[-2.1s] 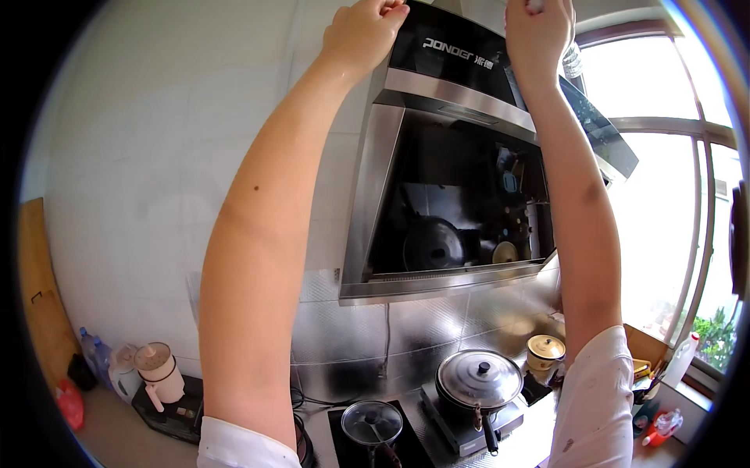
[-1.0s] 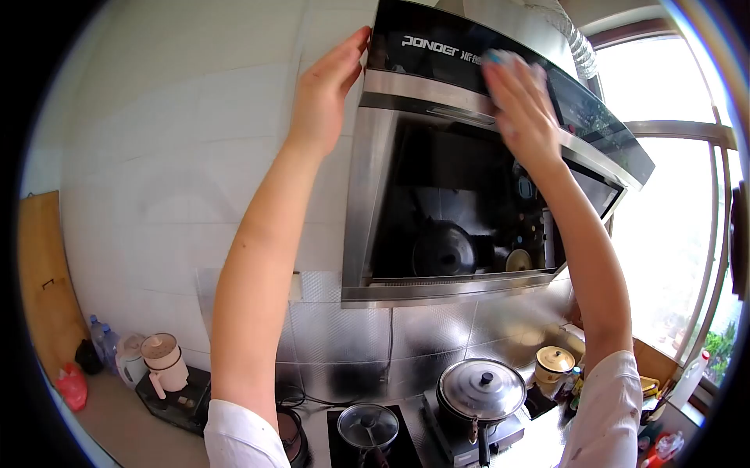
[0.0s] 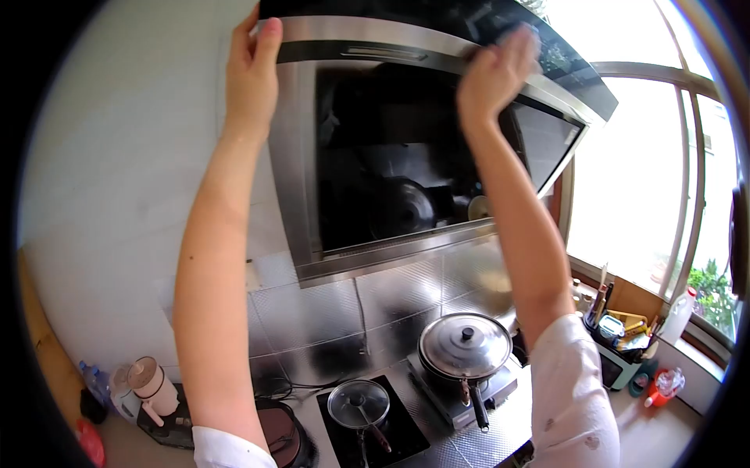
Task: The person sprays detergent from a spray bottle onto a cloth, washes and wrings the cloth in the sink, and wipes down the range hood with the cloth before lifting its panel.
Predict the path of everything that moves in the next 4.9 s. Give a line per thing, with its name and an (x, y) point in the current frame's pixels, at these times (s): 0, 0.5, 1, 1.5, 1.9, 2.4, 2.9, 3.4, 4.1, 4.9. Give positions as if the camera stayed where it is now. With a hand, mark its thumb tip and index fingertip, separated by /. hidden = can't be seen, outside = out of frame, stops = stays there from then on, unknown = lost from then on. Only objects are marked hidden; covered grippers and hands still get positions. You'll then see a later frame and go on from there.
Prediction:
white cloth with pink trim: (521, 47) (490, 38) (450, 31) (454, 17) (458, 6) (484, 15) (603, 94) (594, 89) (612, 112) (604, 114)
left hand: (269, 24)/(262, 18) (256, 21)/(255, 19) (260, 18)/(259, 16) (264, 20)/(260, 14) (261, 20)/(255, 17) (230, 32)/(240, 34) (465, 59)/(503, 36) (471, 90)/(503, 69) (474, 86)/(502, 67) unknown
right hand: (486, 46)/(511, 20) (461, 58)/(474, 18) outside (556, 50)/(575, 40) (422, 13)/outside (475, 35)/outside (587, 86)/(602, 72) (581, 91)/(592, 79) (600, 112)/(608, 102) (599, 119)/(601, 111)

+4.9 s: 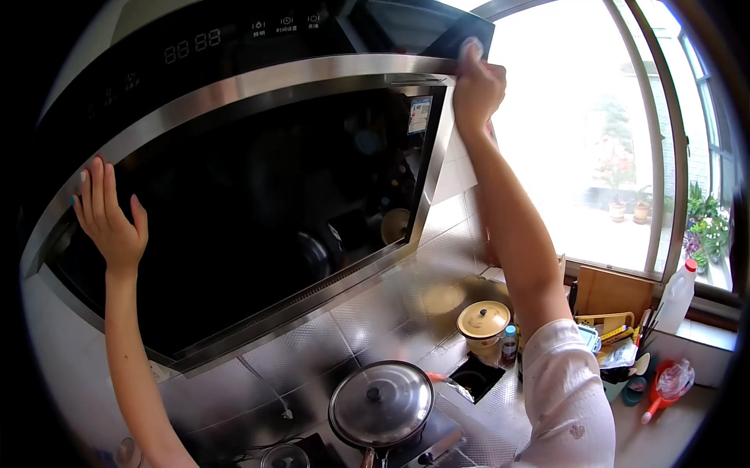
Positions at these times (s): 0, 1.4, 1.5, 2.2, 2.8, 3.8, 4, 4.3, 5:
white cloth with pink trim: (471, 51) (474, 86) (478, 81) (257, 84) (417, 62) (425, 101) (425, 99) (446, 97) (443, 116)
right hand: (465, 64)/(462, 49) (477, 61)/(478, 53) (482, 58)/(483, 49) (258, 103)/(232, 86) (410, 76)/(414, 52) (446, 84)/(434, 83) (452, 84)/(441, 79) (460, 82)/(454, 86) (456, 86)/(455, 93)

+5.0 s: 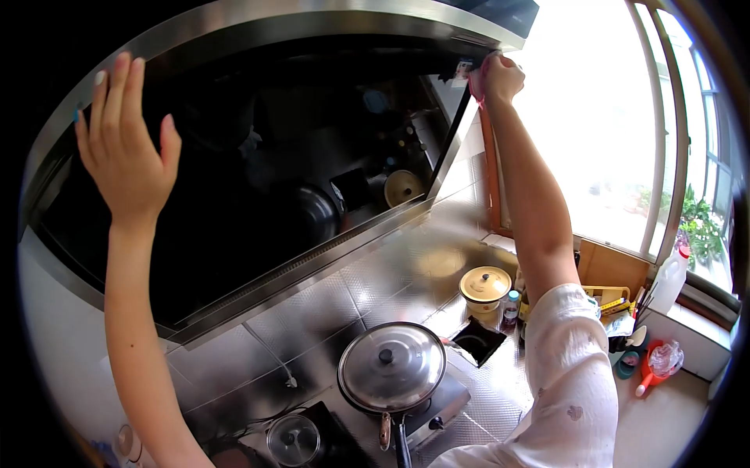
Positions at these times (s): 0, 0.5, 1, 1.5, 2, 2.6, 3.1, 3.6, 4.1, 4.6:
white cloth with pink trim: (479, 80) (492, 89) (384, 50) (391, 51) (288, 394) (361, 455) outside outside (419, 384) (436, 68)
right hand: (495, 54)/(492, 60) (501, 59)/(500, 60) (411, 39)/(427, 39) (413, 36)/(425, 36) (288, 374)/(282, 366) (362, 442)/(357, 441) (375, 465)/(369, 460) outside/(360, 456) (421, 355)/(420, 347) (459, 23)/(480, 33)

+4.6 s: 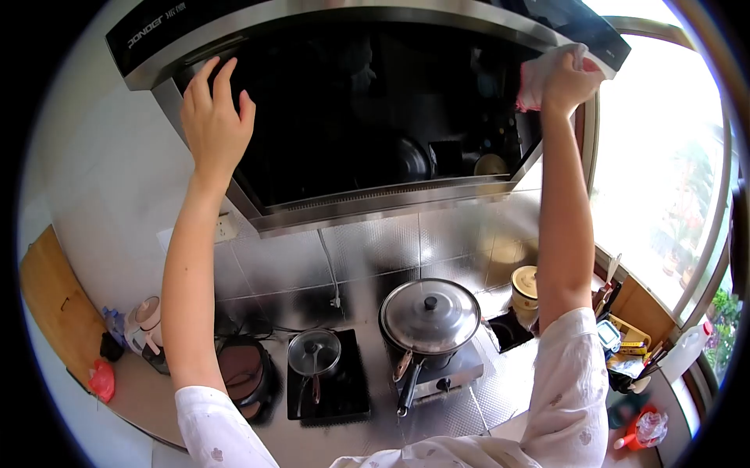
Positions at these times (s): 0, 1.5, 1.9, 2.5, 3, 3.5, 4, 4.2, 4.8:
white cloth with pink trim: (541, 76) (343, 62) (314, 69) (351, 68) (356, 58) (356, 57) (339, 60) (433, 49) (459, 45)
left hand: (237, 89)/(235, 63) (246, 82)/(232, 58) (248, 78)/(232, 56) (246, 74)/(231, 57) (247, 72)/(230, 58) (244, 72)/(229, 59) (243, 80)/(231, 60) stops
right hand: (563, 49)/(577, 60) (368, 23)/(373, 6) (336, 23)/(328, 3) (350, 19)/(333, 1) (328, 13)/(297, 13) (327, 15)/(307, 11) (317, 19)/(288, 18) (407, 15)/(374, 8) (441, 8)/outside

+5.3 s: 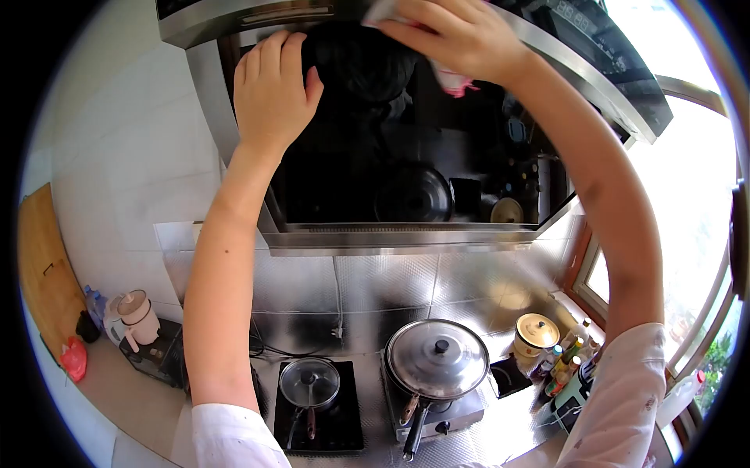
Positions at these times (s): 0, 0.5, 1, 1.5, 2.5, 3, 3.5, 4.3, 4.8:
white cloth with pink trim: (443, 64) (456, 85) (505, 83) (514, 91) (358, 82) (359, 77) (377, 73) (343, 84) (348, 76)
right hand: (423, 40)/(399, 18) (412, 46)/(390, 29) (483, 59)/(458, 39) (504, 65)/(482, 46) (385, 33)/(394, 25) (398, 26)/(411, 22) (414, 26)/(433, 27) (369, 23)/(372, 15) (389, 26)/(398, 16)

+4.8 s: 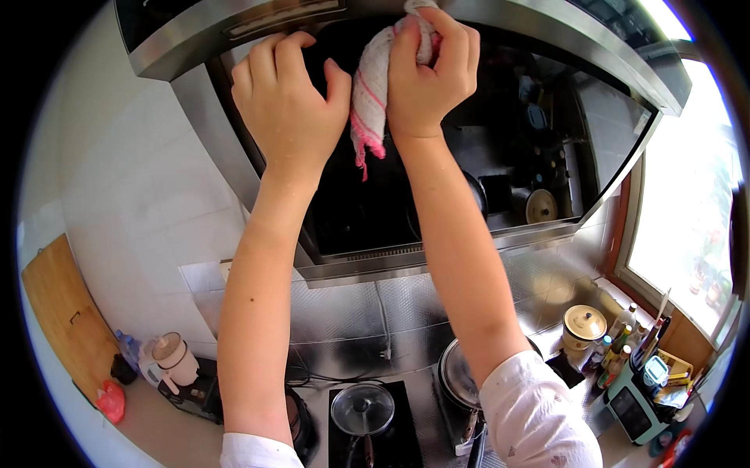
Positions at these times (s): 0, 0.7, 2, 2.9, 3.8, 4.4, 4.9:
white cloth with pink trim: (375, 84) (404, 111) (304, 72) outside outside outside outside
left hand: (323, 62)/(310, 40) (320, 71)/(310, 40) (415, 28)/(428, 14) (464, 40)/(487, 35) (479, 32)/(496, 29) (469, 38)/(482, 32) (457, 44)/(467, 36)
right hand: (414, 18)/(425, 4) (408, 30)/(419, 25) unknown

